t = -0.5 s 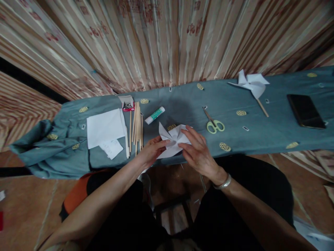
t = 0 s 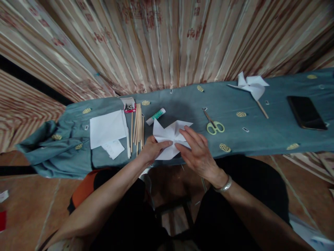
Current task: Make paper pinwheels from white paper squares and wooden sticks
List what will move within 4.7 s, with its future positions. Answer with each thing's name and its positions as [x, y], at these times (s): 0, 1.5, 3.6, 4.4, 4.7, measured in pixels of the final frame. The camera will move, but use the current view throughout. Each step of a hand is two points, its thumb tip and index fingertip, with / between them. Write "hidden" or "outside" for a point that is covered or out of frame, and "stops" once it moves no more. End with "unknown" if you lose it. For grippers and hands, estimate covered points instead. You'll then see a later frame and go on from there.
white folded paper pinwheel head: [173, 141] [163, 131] [85, 99] [134, 96] [143, 99]
left hand: [176, 143]/[172, 139] [165, 133]/[162, 128] [87, 101]/[83, 97] [136, 98]/[129, 89] [147, 101]/[136, 91]
right hand: [183, 149]/[176, 147] [184, 143]/[181, 132] [128, 104]/[126, 106] [177, 129]/[172, 127] [166, 134]/[167, 133]

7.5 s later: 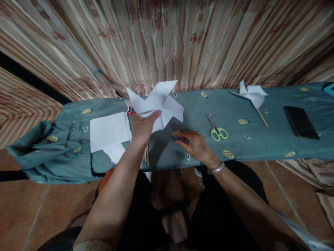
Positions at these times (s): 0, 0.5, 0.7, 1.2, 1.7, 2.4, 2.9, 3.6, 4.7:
white folded paper pinwheel head: [159, 108] [159, 108] [160, 109] [161, 109] [161, 110] [161, 110] [161, 111] [165, 115] [176, 124]
left hand: [163, 109]/[153, 100] [163, 108]/[152, 99] [164, 109]/[154, 100] [165, 111]/[155, 101] [165, 112]/[155, 101] [165, 113]/[157, 106] [164, 114]/[158, 109] [168, 117]/[162, 111] [180, 129]/[173, 124]
right hand: [177, 141]/[177, 139] [184, 139]/[181, 141] [186, 139]/[183, 140] [185, 139]/[183, 140] [185, 139]/[185, 142] [183, 139]/[182, 141] [185, 137]/[189, 137] [190, 137]/[190, 133] [184, 137]/[182, 137]

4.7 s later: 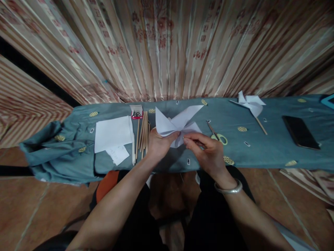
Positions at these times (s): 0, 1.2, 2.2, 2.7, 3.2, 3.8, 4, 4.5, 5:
white folded paper pinwheel head: [177, 128] [179, 130] [178, 130] [178, 131] [178, 133] [181, 136] stops
left hand: [181, 132]/[175, 128] [182, 136]/[177, 132] [183, 137]/[177, 136] [184, 138]/[177, 133] [183, 138]/[177, 133] [184, 140]/[179, 135] stops
right hand: [185, 140]/[182, 140] [185, 139]/[184, 140] [184, 140]/[182, 141] [185, 140]/[184, 140] [187, 138]/[191, 133] [184, 142]/[186, 138] [186, 143]/[186, 141] stops

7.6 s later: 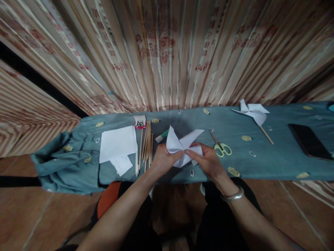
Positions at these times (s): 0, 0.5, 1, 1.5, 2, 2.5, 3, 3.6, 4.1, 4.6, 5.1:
white folded paper pinwheel head: [183, 147] [181, 148] [181, 148] [196, 141] [200, 143] [201, 146] [196, 170] [219, 177] [214, 174] [215, 176] [218, 181]
wooden stick: hidden hidden hidden hidden [152, 150] [156, 149] [190, 154] [196, 158] [197, 161] [197, 162] [194, 164]
left hand: [185, 152]/[184, 149] [182, 153]/[181, 152] [185, 154]/[182, 152] [154, 145]/[154, 144] [154, 146]/[153, 147] [155, 136]/[155, 138] [196, 156]/[191, 155] [201, 159]/[200, 158] [200, 162]/[199, 160] [202, 163]/[200, 162] [195, 165]/[198, 164]
right hand: [186, 151]/[185, 150] [183, 151]/[183, 151] [183, 152]/[183, 152] [200, 145]/[199, 144] [204, 146]/[203, 144] [206, 151]/[203, 148] [205, 170]/[201, 172] [223, 169]/[219, 166] [223, 168]/[220, 166] [223, 168]/[219, 166] [228, 177]/[218, 168]

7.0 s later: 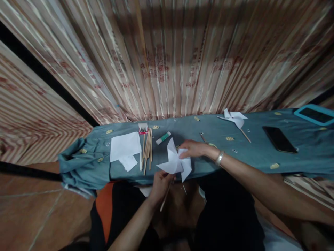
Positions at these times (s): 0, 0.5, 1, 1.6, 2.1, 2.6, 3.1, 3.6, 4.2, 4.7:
white folded paper pinwheel head: [177, 161] [178, 167] [178, 167] [178, 167] [177, 167] [177, 167] [178, 164] [185, 184] [202, 217] [193, 214]
wooden stick: [169, 188] [177, 194] [178, 192] [179, 192] [179, 192] [178, 193] [175, 189] [155, 164] [185, 182] [201, 183]
left hand: [177, 173]/[175, 178] [180, 177]/[178, 177] [180, 178]/[184, 181] [180, 177]/[186, 184] [180, 178]/[186, 183] [180, 178]/[185, 181] [177, 176]/[181, 181] [159, 172]/[165, 169] [185, 211]/[189, 195] [195, 197]/[194, 201]
right hand: [181, 159]/[184, 159] [179, 163]/[178, 161] [179, 164]/[179, 163] [179, 164]/[178, 162] [179, 163]/[179, 163] [179, 164]/[180, 162] [181, 164]/[185, 166] [194, 187]/[190, 184] [218, 208]/[204, 202] [211, 207]/[199, 202]

